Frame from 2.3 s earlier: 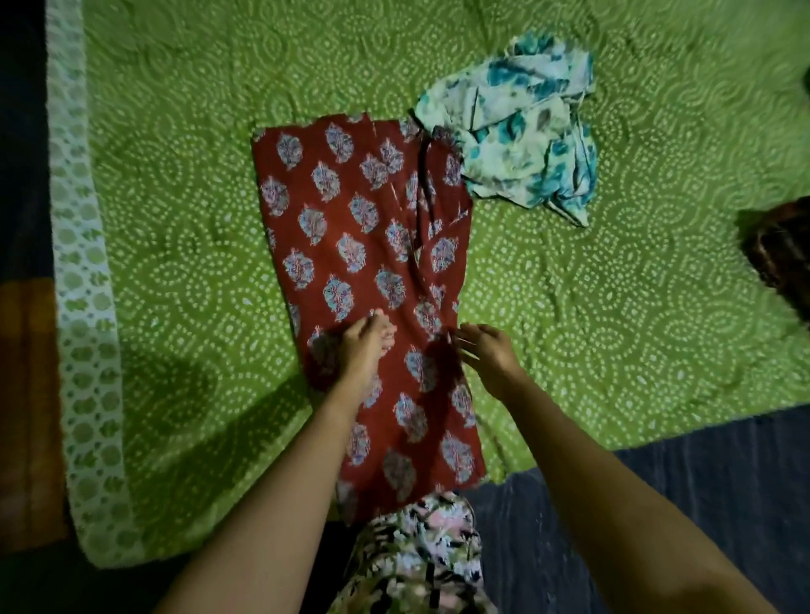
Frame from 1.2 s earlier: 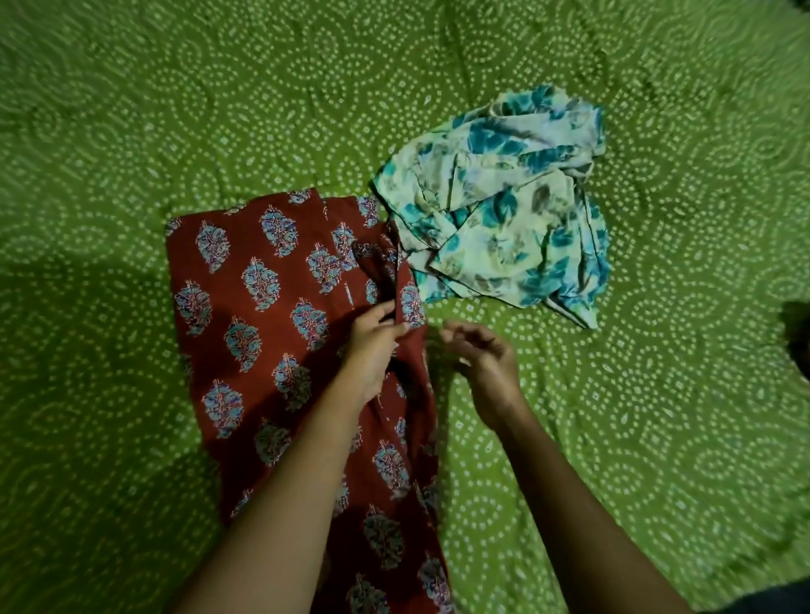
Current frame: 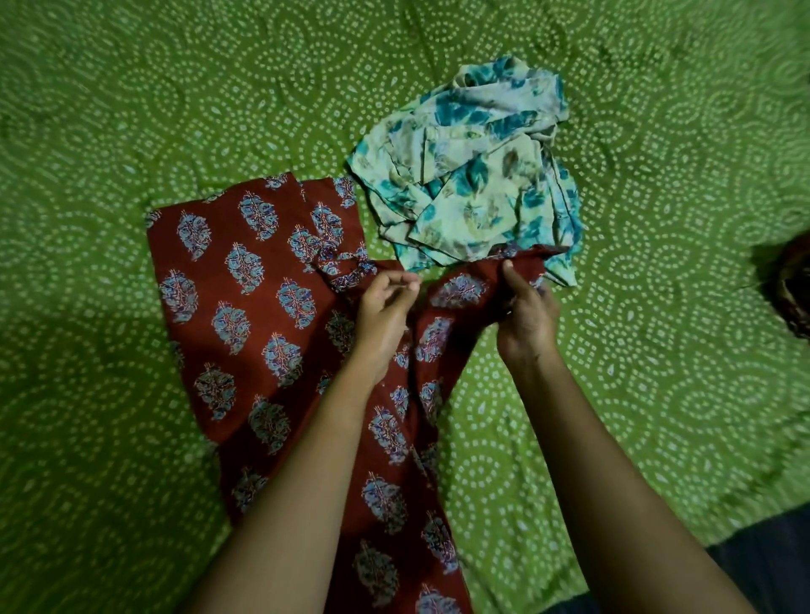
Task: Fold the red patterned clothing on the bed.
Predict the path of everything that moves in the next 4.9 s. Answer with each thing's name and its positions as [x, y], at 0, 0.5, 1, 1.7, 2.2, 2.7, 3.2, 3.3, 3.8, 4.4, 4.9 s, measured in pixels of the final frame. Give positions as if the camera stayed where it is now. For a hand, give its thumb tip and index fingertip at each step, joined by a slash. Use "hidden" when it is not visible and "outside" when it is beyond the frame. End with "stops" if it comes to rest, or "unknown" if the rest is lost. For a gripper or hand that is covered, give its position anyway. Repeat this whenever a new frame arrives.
red patterned garment: [323, 380] [314, 417] [305, 437] [303, 436] [292, 441] [294, 437] [307, 429] [306, 424] [316, 415] [321, 396] [322, 394]
left hand: [416, 285]/[418, 281] [319, 376]/[335, 371] [292, 455]/[271, 441] [219, 474]/[233, 460] [222, 500]/[191, 474] [182, 516]/[120, 469] [341, 437]/[301, 382] [354, 433]/[318, 387] [368, 373]/[376, 371] [426, 321]/[421, 334] [413, 313]/[394, 305]
right hand: [495, 266]/[501, 265] [373, 451]/[361, 435] [354, 434]/[347, 367] [280, 520]/[266, 503] [280, 505]/[264, 487] [300, 482]/[316, 423] [355, 462]/[361, 420] [388, 463]/[385, 425] [420, 359]/[430, 330] [458, 353]/[455, 341] [480, 387]/[491, 376]

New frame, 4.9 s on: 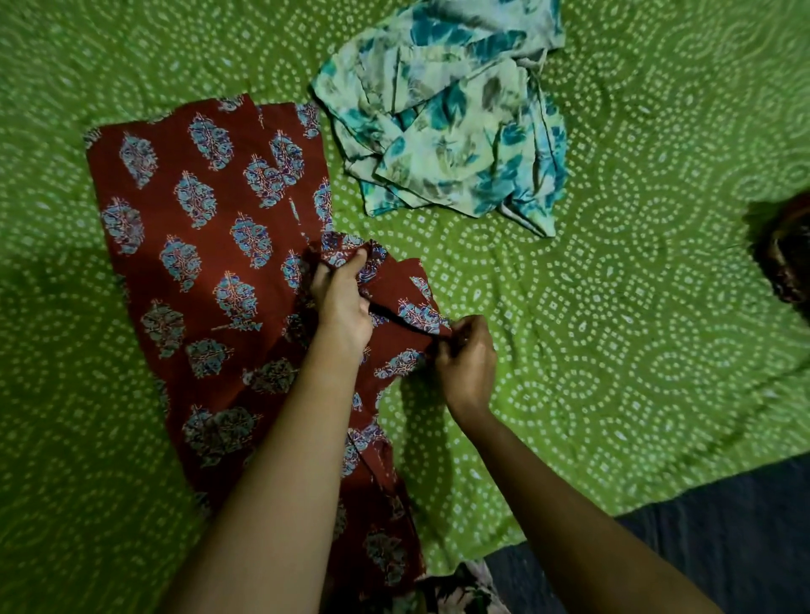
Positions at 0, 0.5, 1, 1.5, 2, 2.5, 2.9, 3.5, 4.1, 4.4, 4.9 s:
red patterned garment: [272, 335] [268, 341] [250, 382] [221, 406] [233, 401] [242, 381] [254, 361] [259, 373] [245, 420] [244, 425] [241, 435]
left hand: [372, 254]/[354, 246] [352, 259]/[363, 268] [282, 372]/[276, 322] [122, 464]/[91, 389] [118, 454]/[86, 398] [289, 385]/[266, 341] [295, 413]/[266, 368] [267, 504]/[253, 467] [269, 593]/[265, 583] [254, 603]/[261, 591] outside
right hand: [443, 338]/[456, 327] [395, 314]/[398, 302] [354, 349]/[368, 348] [242, 424]/[258, 369] [238, 436]/[261, 371] [346, 399]/[349, 364] [313, 415]/[304, 370] [373, 470]/[384, 428] [360, 560]/[367, 548] [373, 578]/[373, 561] [398, 578]/[418, 533]

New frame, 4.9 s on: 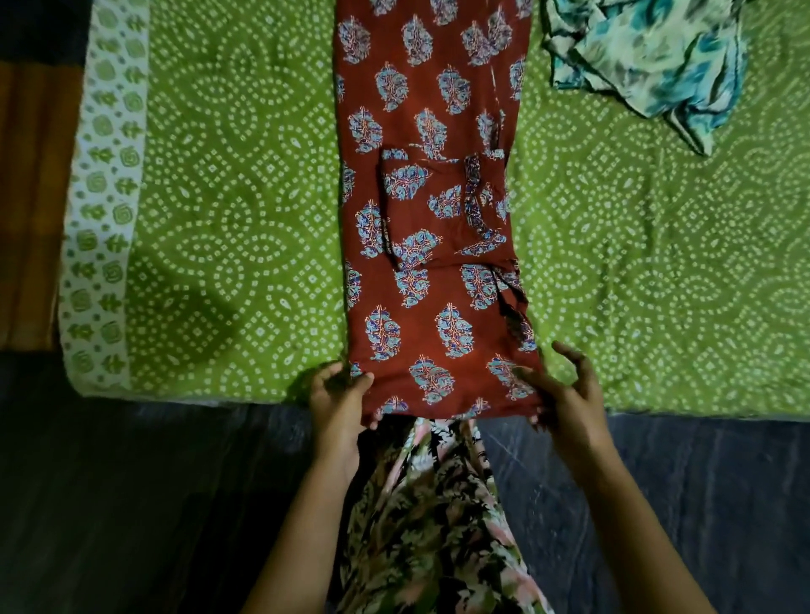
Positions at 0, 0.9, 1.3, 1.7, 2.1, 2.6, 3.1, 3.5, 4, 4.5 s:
red patterned garment: [428, 203] [427, 148] [429, 140] [435, 224] [436, 197] [435, 200] [435, 203] [443, 287] [441, 256] [436, 261]
left hand: [369, 374]/[346, 364] [422, 315]/[404, 230] [369, 287]/[411, 224] [392, 338]/[398, 350] [379, 228]/[380, 189] [440, 280]/[401, 228] [386, 314]/[413, 244] [381, 347]/[387, 337] [400, 207]/[389, 170] [410, 266]/[374, 247]
right hand: [523, 373]/[545, 346] [454, 311]/[441, 240] [497, 273]/[450, 232] [542, 347]/[506, 349] [498, 223]/[483, 199] [453, 278]/[455, 240] [490, 307]/[455, 249] [516, 342]/[489, 338] [449, 212]/[442, 170] [404, 224]/[409, 190]

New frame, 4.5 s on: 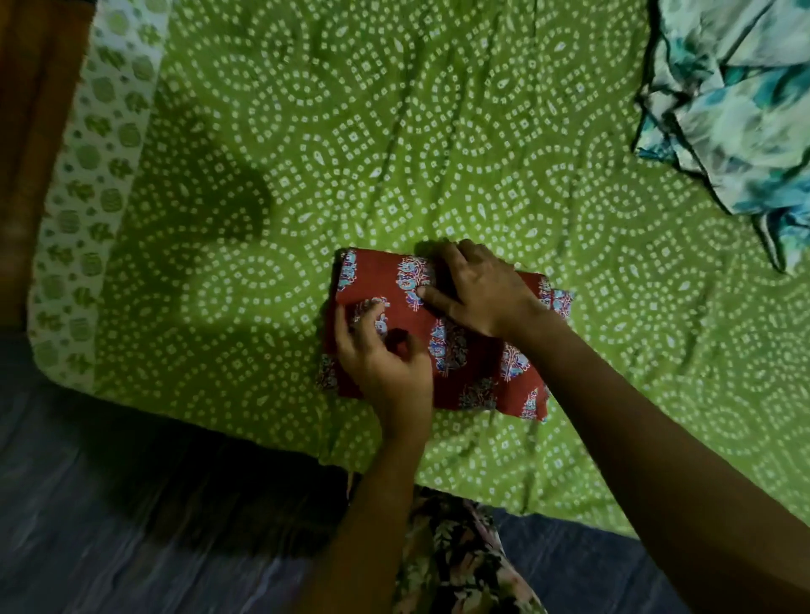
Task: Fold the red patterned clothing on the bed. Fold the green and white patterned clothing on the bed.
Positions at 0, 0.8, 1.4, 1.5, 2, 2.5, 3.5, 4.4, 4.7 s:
red patterned garment: [443, 335] [467, 415] outside hidden hidden outside outside stops
left hand: [413, 338]/[378, 307] [436, 410]/[450, 397] unknown
right hand: [418, 289]/[435, 242] [473, 399]/[482, 389] unknown

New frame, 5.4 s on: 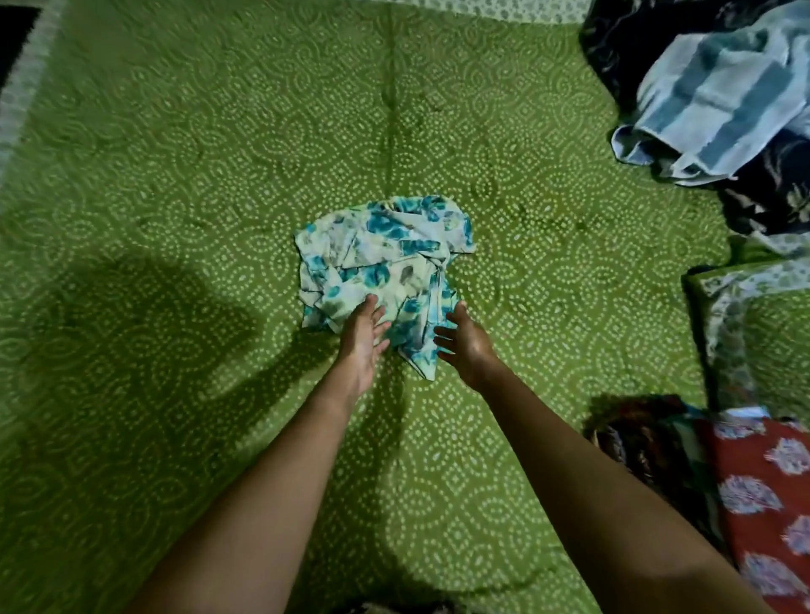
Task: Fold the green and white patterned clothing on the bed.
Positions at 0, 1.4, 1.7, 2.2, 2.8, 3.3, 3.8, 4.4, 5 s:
green and white floral shirt: [383, 272] [384, 278] [411, 334] [474, 391] [423, 274] [596, 374] [499, 286] [495, 353] [454, 370]
left hand: [372, 298]/[378, 298] [399, 275]/[399, 264] [420, 302]/[416, 252] [429, 168]/[551, 107] unknown
right hand: [459, 304]/[441, 316] [437, 279]/[433, 291] [493, 262]/[458, 290] unknown

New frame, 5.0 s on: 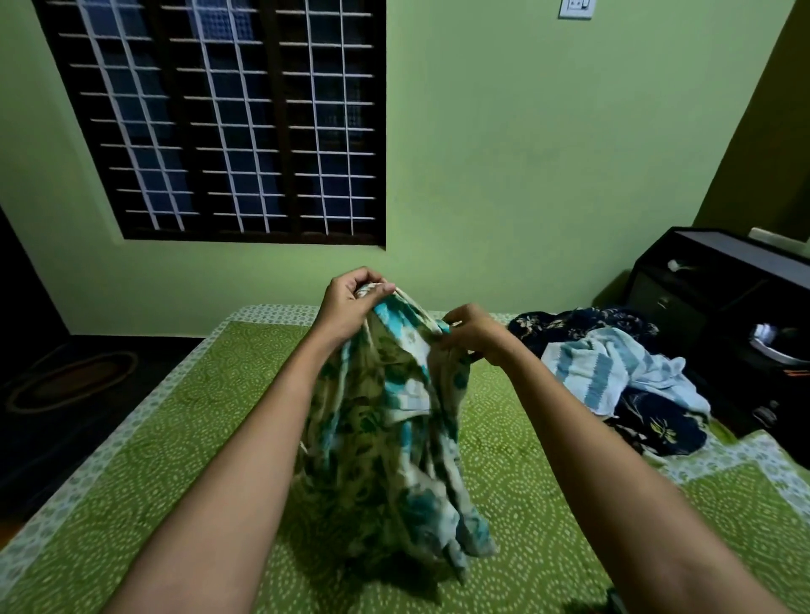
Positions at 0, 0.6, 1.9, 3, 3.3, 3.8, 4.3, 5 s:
green and white floral shirt: [390, 437] [382, 449] [381, 433] [421, 440] [407, 409] [399, 428] [410, 399] [373, 417]
left hand: [393, 283]/[389, 286] [358, 300]/[359, 299] [349, 279]/[358, 286] [385, 368]/[361, 336] [353, 305]/[348, 296] [385, 295]/[398, 316] [347, 268]/[383, 274] [297, 272]/[332, 274]
right hand: [430, 344]/[438, 330] [431, 309]/[424, 321] [434, 325]/[436, 329] [477, 337]/[472, 329] [481, 299]/[470, 282] [440, 321]/[438, 306] [453, 329]/[453, 369] [432, 329]/[419, 338]

